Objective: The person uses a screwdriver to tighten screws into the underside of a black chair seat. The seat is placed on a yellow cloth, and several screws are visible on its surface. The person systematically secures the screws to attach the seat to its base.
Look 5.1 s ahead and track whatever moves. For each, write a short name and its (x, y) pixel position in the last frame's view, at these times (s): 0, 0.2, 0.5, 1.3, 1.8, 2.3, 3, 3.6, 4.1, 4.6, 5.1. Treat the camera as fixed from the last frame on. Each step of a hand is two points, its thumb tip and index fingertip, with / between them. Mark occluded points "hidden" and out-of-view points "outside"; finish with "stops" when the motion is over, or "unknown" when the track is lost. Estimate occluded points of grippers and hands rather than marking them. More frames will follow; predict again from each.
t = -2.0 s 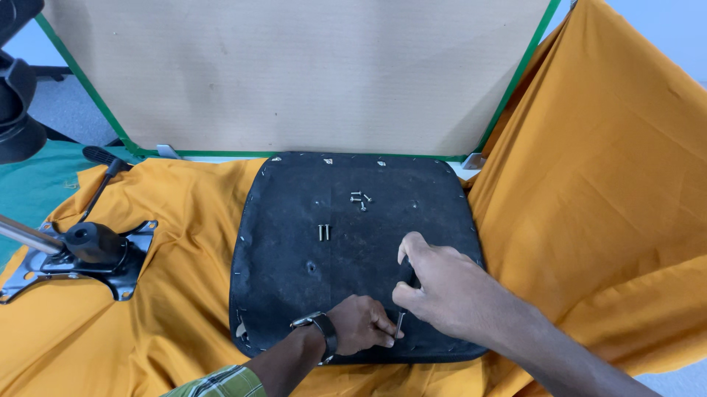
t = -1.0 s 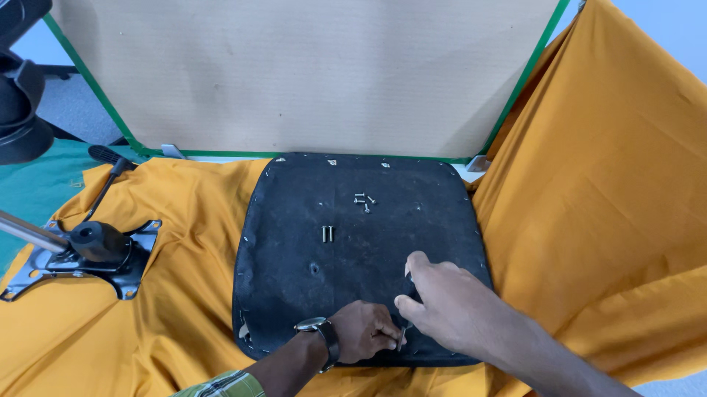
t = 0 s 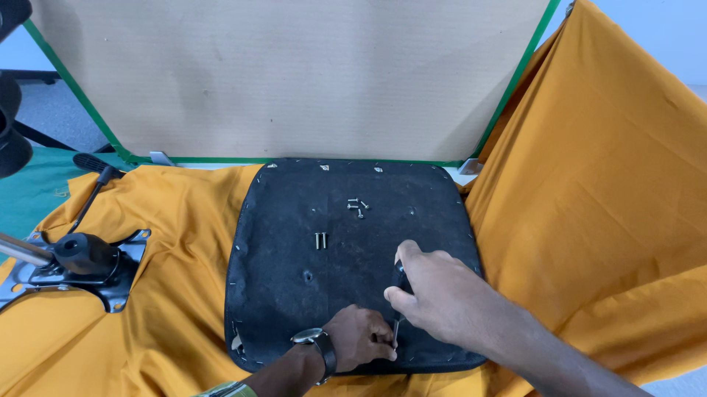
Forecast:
black-handled screwdriver: (399, 300) (401, 298) (401, 299) (407, 303) (414, 312) (418, 300) (418, 300) (428, 294) (427, 286) stops
right hand: (389, 293)/(407, 266) (381, 296)/(418, 276) (374, 292)/(409, 280) (415, 306)/(426, 300) (401, 319)/(423, 299) (420, 309)/(434, 288) (423, 317)/(421, 286) (426, 305)/(440, 275) (426, 296)/(437, 270) stops

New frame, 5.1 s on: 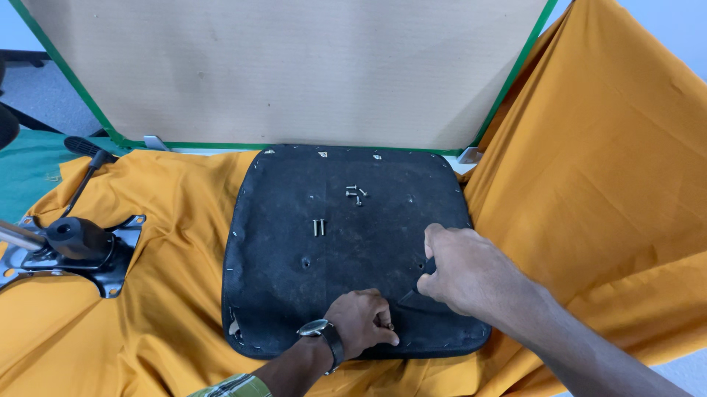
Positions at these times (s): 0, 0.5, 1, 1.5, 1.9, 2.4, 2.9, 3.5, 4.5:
black-handled screwdriver: (426, 271) (425, 271) (413, 285) (414, 275) (421, 272) (408, 285) (394, 266) (380, 233) (341, 187)
long silver screw: (391, 329) (393, 329) (387, 324) (384, 324) (385, 327) (377, 325) (365, 313) (353, 275) (317, 220)
left hand: (397, 342)/(382, 332) (389, 343)/(379, 329) (381, 337)/(367, 323) (382, 339)/(368, 323) (380, 338)/(368, 312) (381, 338)/(374, 322) (374, 337)/(357, 306) (360, 309)/(343, 279) (334, 261)/(312, 229)
right hand: (427, 284)/(439, 258) (425, 282)/(436, 256) (408, 294)/(427, 272) (416, 287)/(433, 268) (421, 286)/(439, 268) (409, 297)/(423, 271) (395, 279)/(416, 264) (376, 242)/(398, 221) (335, 193)/(361, 181)

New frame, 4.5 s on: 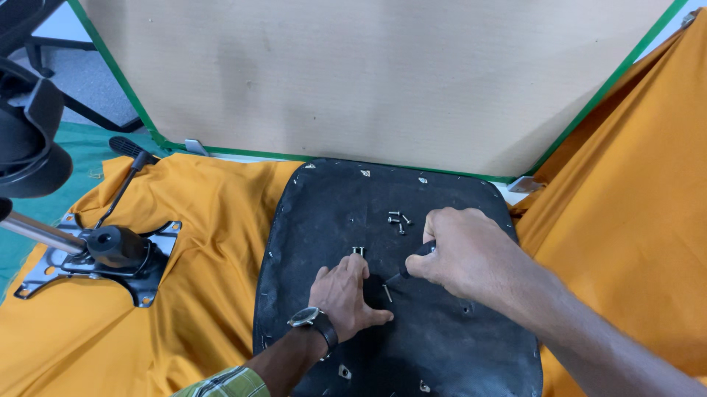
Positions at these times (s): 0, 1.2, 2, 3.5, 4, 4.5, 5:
black-handled screwdriver: (418, 256) (389, 216) (388, 219) (391, 216) (396, 215) (415, 233) (429, 269)
long silver screw: (388, 293) (366, 249) (359, 252) (360, 250) (361, 251) (363, 254) (371, 258)
left hand: (389, 322)/(364, 278) (378, 292)/(379, 260) (364, 300)/(363, 270) (360, 259)/(360, 257) (361, 262)/(359, 261) (373, 278)/(364, 275) (397, 295)/(365, 337)
right hand: (412, 265)/(439, 248) (388, 223)/(412, 222) (386, 226)/(412, 229) (385, 223)/(411, 223) (389, 221)/(418, 227) (408, 238)/(439, 232) (424, 277)/(452, 268)

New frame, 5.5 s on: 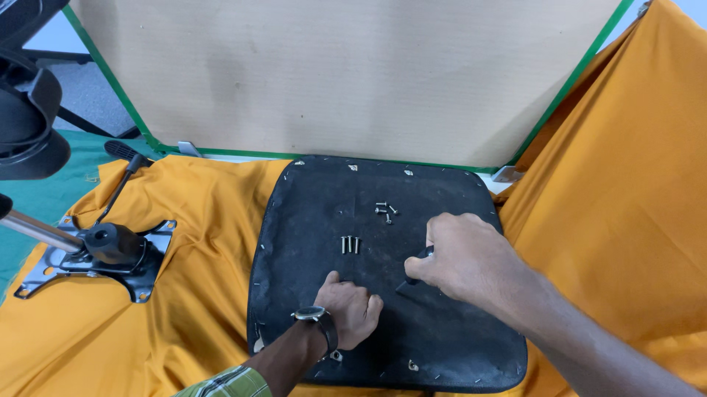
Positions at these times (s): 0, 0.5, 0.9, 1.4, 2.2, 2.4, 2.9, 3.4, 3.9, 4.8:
black-handled screwdriver: (420, 260) (456, 275) (466, 275) (479, 280) (465, 255) (457, 255) (472, 266) (469, 262) (483, 263) (488, 265)
left hand: (376, 301)/(357, 330) (399, 309)/(390, 307) (412, 325)/(395, 315) (430, 354)/(421, 292) (403, 347)/(367, 278) (382, 321)/(348, 270) (356, 296)/(302, 251) (343, 275)/(285, 235) (335, 251)/(253, 240) (322, 243)/(247, 246)
right hand: (415, 267)/(440, 256) (450, 280)/(472, 267) (461, 279)/(477, 256) (491, 281)/(503, 260) (446, 259)/(458, 233) (440, 260)/(460, 282) (458, 266)/(477, 274) (451, 266)/(478, 275) stops

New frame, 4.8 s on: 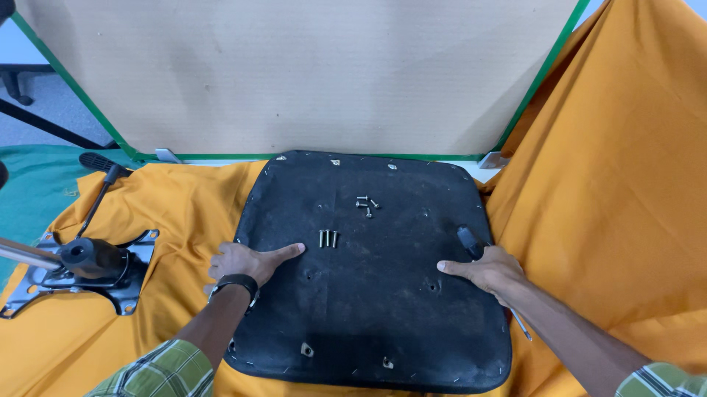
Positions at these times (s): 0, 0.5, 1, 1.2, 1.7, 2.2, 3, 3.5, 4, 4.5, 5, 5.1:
black-handled screwdriver: (479, 262) (478, 280) (473, 292) (472, 291) (461, 276) (438, 261) (445, 214) (478, 222) (486, 223) (494, 248) (488, 257) (486, 256)
black chair seat: (365, 269) (357, 272) (355, 275) (356, 274) (359, 276) (360, 277) (363, 284) (359, 283) (359, 277) stops
left hand: (301, 248)/(226, 255) (291, 247)/(220, 243) (291, 250)/(226, 243) (292, 250)/(229, 242) (291, 254)/(230, 238) (324, 294)/(289, 260) (311, 274)/(231, 239) (303, 267)/(232, 239) (298, 259)/(234, 223) (298, 247)/(242, 201) (304, 245)/(252, 195) (303, 245)/(252, 196)
right hand: (440, 271)/(472, 274) (441, 290)/(471, 297) (436, 301)/(467, 307) (436, 299)/(472, 299) (437, 301)/(470, 290) (426, 287)/(450, 256) (418, 245)/(460, 219) (440, 237)/(465, 231) (448, 243)/(478, 242) (454, 260)/(487, 264) (453, 268)/(480, 276) (451, 267)/(488, 267)

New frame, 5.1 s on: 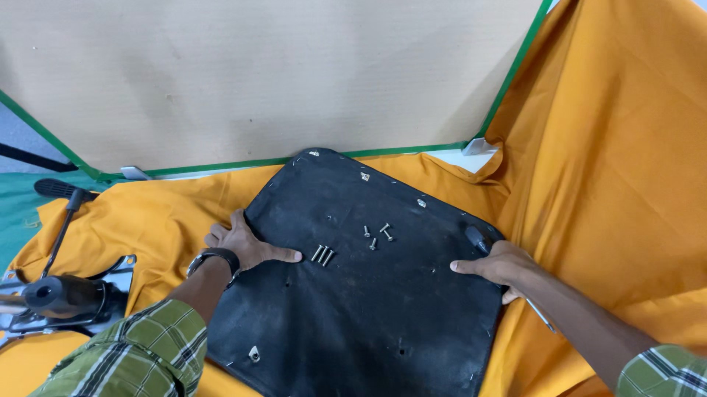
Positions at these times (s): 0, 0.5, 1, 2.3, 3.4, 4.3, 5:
black-handled screwdriver: (487, 250) (469, 233) (433, 211) (442, 209) (454, 258) (460, 243) (458, 281)
black chair seat: (356, 283) (360, 281) (367, 280) (358, 281) (354, 292) (356, 300) (332, 291)
left hand: (299, 259)/(239, 211) (299, 261)/(233, 220) (294, 281)/(217, 263) (251, 284)/(183, 331) (269, 242)/(207, 247) (281, 291)/(227, 305) (279, 241)/(226, 227)
right hand: (454, 266)/(490, 260) (449, 267)/(487, 243) (418, 244)/(449, 215) (416, 240)/(440, 234) (426, 271)/(461, 281) (435, 270)/(457, 257) (423, 301)/(452, 281)

